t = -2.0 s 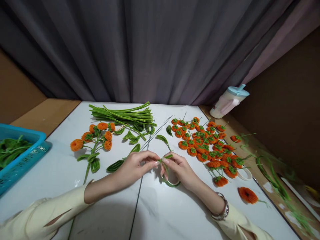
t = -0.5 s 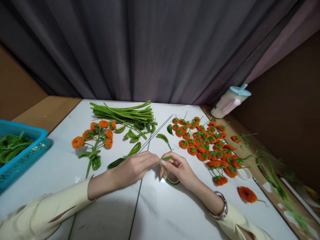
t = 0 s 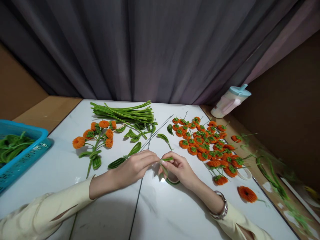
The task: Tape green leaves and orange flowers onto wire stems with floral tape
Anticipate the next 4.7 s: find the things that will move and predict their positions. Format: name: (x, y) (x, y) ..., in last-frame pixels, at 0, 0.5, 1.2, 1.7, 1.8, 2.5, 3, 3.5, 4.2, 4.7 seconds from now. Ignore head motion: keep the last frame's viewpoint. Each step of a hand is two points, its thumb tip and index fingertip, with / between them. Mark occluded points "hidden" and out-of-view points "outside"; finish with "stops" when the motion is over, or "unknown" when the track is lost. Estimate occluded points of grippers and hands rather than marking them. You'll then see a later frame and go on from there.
green pipe-cleaner leaf on a wire: (168, 159) (167, 161) (166, 161) (167, 162) (166, 162) (165, 164) (160, 164) (158, 165) (156, 166) (156, 170)
left hand: (152, 162)/(161, 165) (153, 162)/(160, 166) (155, 165)/(159, 166) (154, 165)/(160, 167) (154, 164)/(159, 168) (156, 163)/(156, 168) (156, 165)/(157, 170) (157, 169)/(156, 171) (154, 166)/(156, 168) (155, 166)/(154, 171)
right hand: (162, 162)/(163, 164) (162, 163)/(163, 160) (161, 164)/(162, 163) (162, 165)/(165, 165) (162, 165)/(165, 165) (159, 168)/(159, 165) (165, 168)/(158, 169) (163, 174)/(156, 171) (157, 168)/(160, 170) (156, 170)/(158, 173)

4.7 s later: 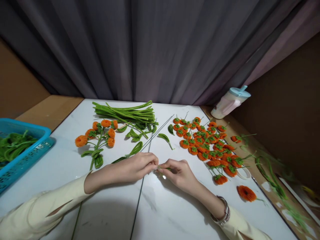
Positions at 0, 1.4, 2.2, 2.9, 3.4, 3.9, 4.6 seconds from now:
green pipe-cleaner leaf on a wire: (158, 169) (167, 166) (163, 168) (158, 169) (165, 170) (161, 168) (156, 165)
left hand: (156, 165)/(155, 170) (157, 167)/(158, 173) (155, 171)/(152, 176) (157, 173)/(155, 177) (156, 174)/(155, 181) (156, 172)/(153, 179) (160, 168)/(155, 172)
right hand: (158, 169)/(160, 172) (160, 169)/(164, 171) (163, 175)/(156, 174) (159, 171)/(156, 173) (159, 175)/(159, 175) (168, 176)/(157, 174) (163, 169)/(157, 170)

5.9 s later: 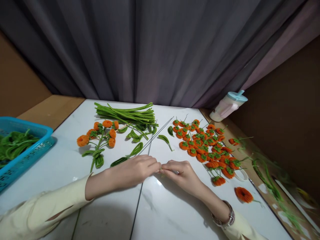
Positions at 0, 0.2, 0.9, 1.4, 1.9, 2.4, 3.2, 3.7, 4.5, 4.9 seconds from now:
left hand: (155, 170)/(156, 173) (153, 170)/(156, 173) (161, 167)/(156, 171) (159, 170)/(156, 173) (162, 168)/(157, 176) (160, 168)/(158, 170) (158, 168)/(156, 179) (154, 168)/(154, 173) (150, 170)/(152, 176) (148, 170)/(149, 176)
right hand: (161, 169)/(157, 172) (161, 170)/(157, 174) (167, 171)/(158, 165) (164, 170)/(158, 172) (169, 172)/(161, 166) (167, 170)/(159, 171) (168, 175)/(158, 172) (165, 171)/(157, 173) (163, 173)/(156, 174) (162, 176)/(156, 175)

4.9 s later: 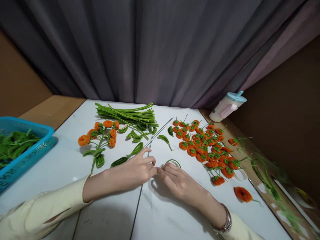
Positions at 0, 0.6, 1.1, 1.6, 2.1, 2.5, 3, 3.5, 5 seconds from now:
left hand: (148, 169)/(150, 175) (149, 173)/(147, 180) (155, 173)/(153, 177) (158, 175)/(149, 189) (156, 168)/(156, 174) (159, 173)/(152, 179) (155, 168)/(153, 181) (147, 170)/(154, 178) (165, 175)/(158, 186)
right hand: (163, 175)/(157, 175) (162, 179)/(158, 183) (165, 173)/(159, 172) (168, 177)/(157, 180) (172, 171)/(159, 173) (169, 171)/(158, 175) (170, 172)/(158, 175) (170, 170)/(159, 175) (169, 175)/(161, 180)

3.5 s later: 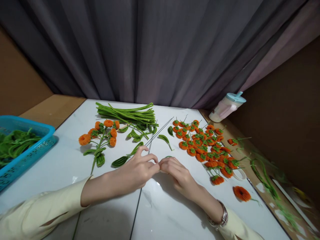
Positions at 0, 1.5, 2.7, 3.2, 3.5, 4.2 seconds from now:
left hand: (148, 169)/(155, 177) (165, 174)/(158, 185) (160, 174)/(156, 182) (161, 179)/(153, 187) (158, 175)/(151, 190) (165, 176)/(154, 185)
right hand: (170, 170)/(159, 174) (169, 174)/(161, 179) (160, 176)/(159, 183) (160, 177)/(161, 184) (159, 178)/(159, 182) (160, 176)/(162, 183)

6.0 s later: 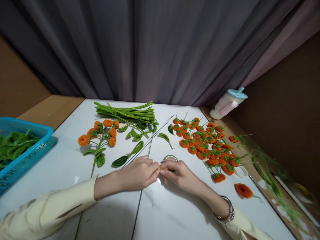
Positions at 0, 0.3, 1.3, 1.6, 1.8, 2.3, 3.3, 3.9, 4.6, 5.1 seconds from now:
left hand: (158, 169)/(154, 176) (163, 169)/(156, 174) (157, 168)/(152, 176) (156, 168)/(152, 176) (155, 168)/(153, 176) (157, 172)/(154, 179) (157, 172)/(153, 178) (154, 171)/(149, 177) (154, 148)/(154, 160) (155, 157)/(165, 154)
right hand: (160, 169)/(161, 178) (160, 169)/(162, 177) (159, 169)/(157, 176) (161, 169)/(157, 174) (162, 170)/(157, 174) (163, 171)/(154, 168) (159, 174)/(161, 182) (158, 170)/(162, 180) (153, 173)/(152, 154) (165, 162)/(157, 161)

